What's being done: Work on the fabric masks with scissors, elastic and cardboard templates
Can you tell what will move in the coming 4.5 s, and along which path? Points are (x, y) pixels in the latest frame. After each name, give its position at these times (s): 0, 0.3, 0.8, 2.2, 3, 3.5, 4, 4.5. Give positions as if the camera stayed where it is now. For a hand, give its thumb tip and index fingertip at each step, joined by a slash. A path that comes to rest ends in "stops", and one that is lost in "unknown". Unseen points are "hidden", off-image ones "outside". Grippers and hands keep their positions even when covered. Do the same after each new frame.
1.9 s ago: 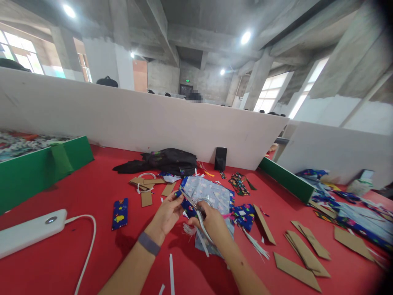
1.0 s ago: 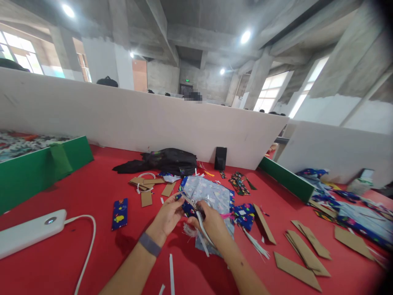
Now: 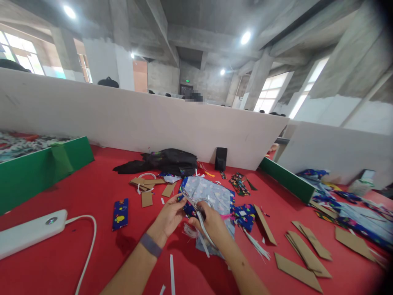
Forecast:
blue patterned fabric card with pale tassel: (187, 207) (187, 207) (187, 207) (187, 207) (187, 208) (183, 205) (183, 200) (182, 200)

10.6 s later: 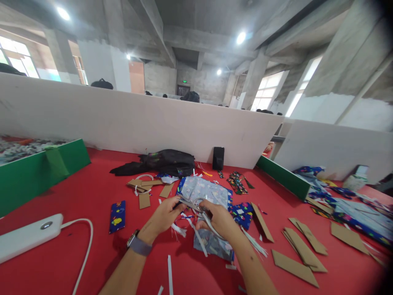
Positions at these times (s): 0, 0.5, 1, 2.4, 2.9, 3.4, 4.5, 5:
white-handled scissors: (201, 211) (200, 212) (200, 212) (200, 213) (207, 202) (200, 205) (195, 205) (198, 208)
blue patterned fabric card with pale tassel: (181, 203) (181, 203) (181, 204) (181, 205) (174, 203) (179, 206) (169, 209) (178, 205)
left hand: (186, 204)/(188, 208) (186, 203)/(187, 209) (188, 206)/(191, 209) (189, 208)/(192, 212) (173, 190)/(176, 187) (179, 194)/(181, 190) (157, 190)/(175, 199) (179, 194)/(185, 192)
right hand: (196, 222)/(200, 212) (197, 223)/(200, 213) (196, 224)/(201, 214) (196, 227)/(200, 214) (198, 208)/(202, 203) (188, 217)/(194, 208) (185, 216)/(188, 211) (187, 218)/(190, 210)

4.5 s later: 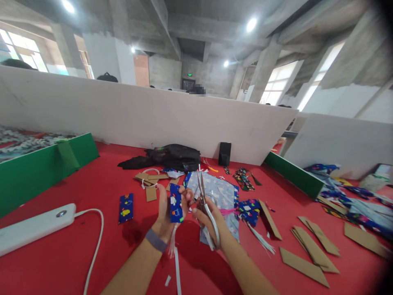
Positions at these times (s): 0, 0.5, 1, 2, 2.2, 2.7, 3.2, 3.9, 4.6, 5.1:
blue patterned fabric card with pale tassel: (176, 203) (185, 200) (164, 189) (197, 198) (202, 201) (206, 198) (206, 192) (207, 194) (199, 190) (189, 198)
left hand: (164, 184)/(182, 194) (186, 189)/(192, 187) (162, 183)/(164, 182) (198, 197)/(199, 197) (202, 204)/(204, 206) (203, 204)/(204, 206) (200, 199)/(200, 203) (206, 205)/(207, 209) (197, 196)/(196, 198) (189, 189)/(193, 188)
right hand: (193, 210)/(195, 205) (194, 212)/(197, 205) (203, 214)/(202, 197) (206, 200)/(205, 195) (207, 200)/(205, 201) (219, 193)/(218, 198) (198, 205)/(206, 208) (208, 197)/(207, 200) (203, 201)/(201, 203) (193, 209)/(192, 214)

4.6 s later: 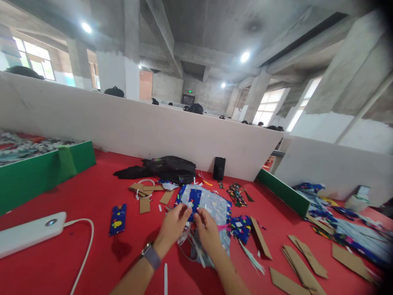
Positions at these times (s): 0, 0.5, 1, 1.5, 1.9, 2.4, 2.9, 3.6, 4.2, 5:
white-handled scissors: (193, 237) (193, 237) (193, 237) (193, 237) (193, 237) (193, 237) (193, 237) (193, 237) (193, 237) (181, 225)
blue patterned fabric card with pale tassel: (193, 203) (183, 210) (180, 214) (182, 211) (186, 208) (185, 208) (182, 213) (180, 212) (175, 215) (130, 198)
left hand: (191, 209)/(190, 211) (184, 201)/(187, 200) (176, 197)/(183, 202) (182, 199)/(188, 202) (188, 205)/(194, 207) (185, 202)/(192, 204) (178, 198)/(187, 203) (175, 197)/(185, 196) (178, 198)/(180, 206) (130, 201)/(126, 197)
right hand: (196, 215)/(194, 216) (187, 222)/(185, 227) (182, 225)/(180, 232) (184, 222)/(183, 229) (188, 220)/(185, 221) (186, 221)/(184, 233) unknown

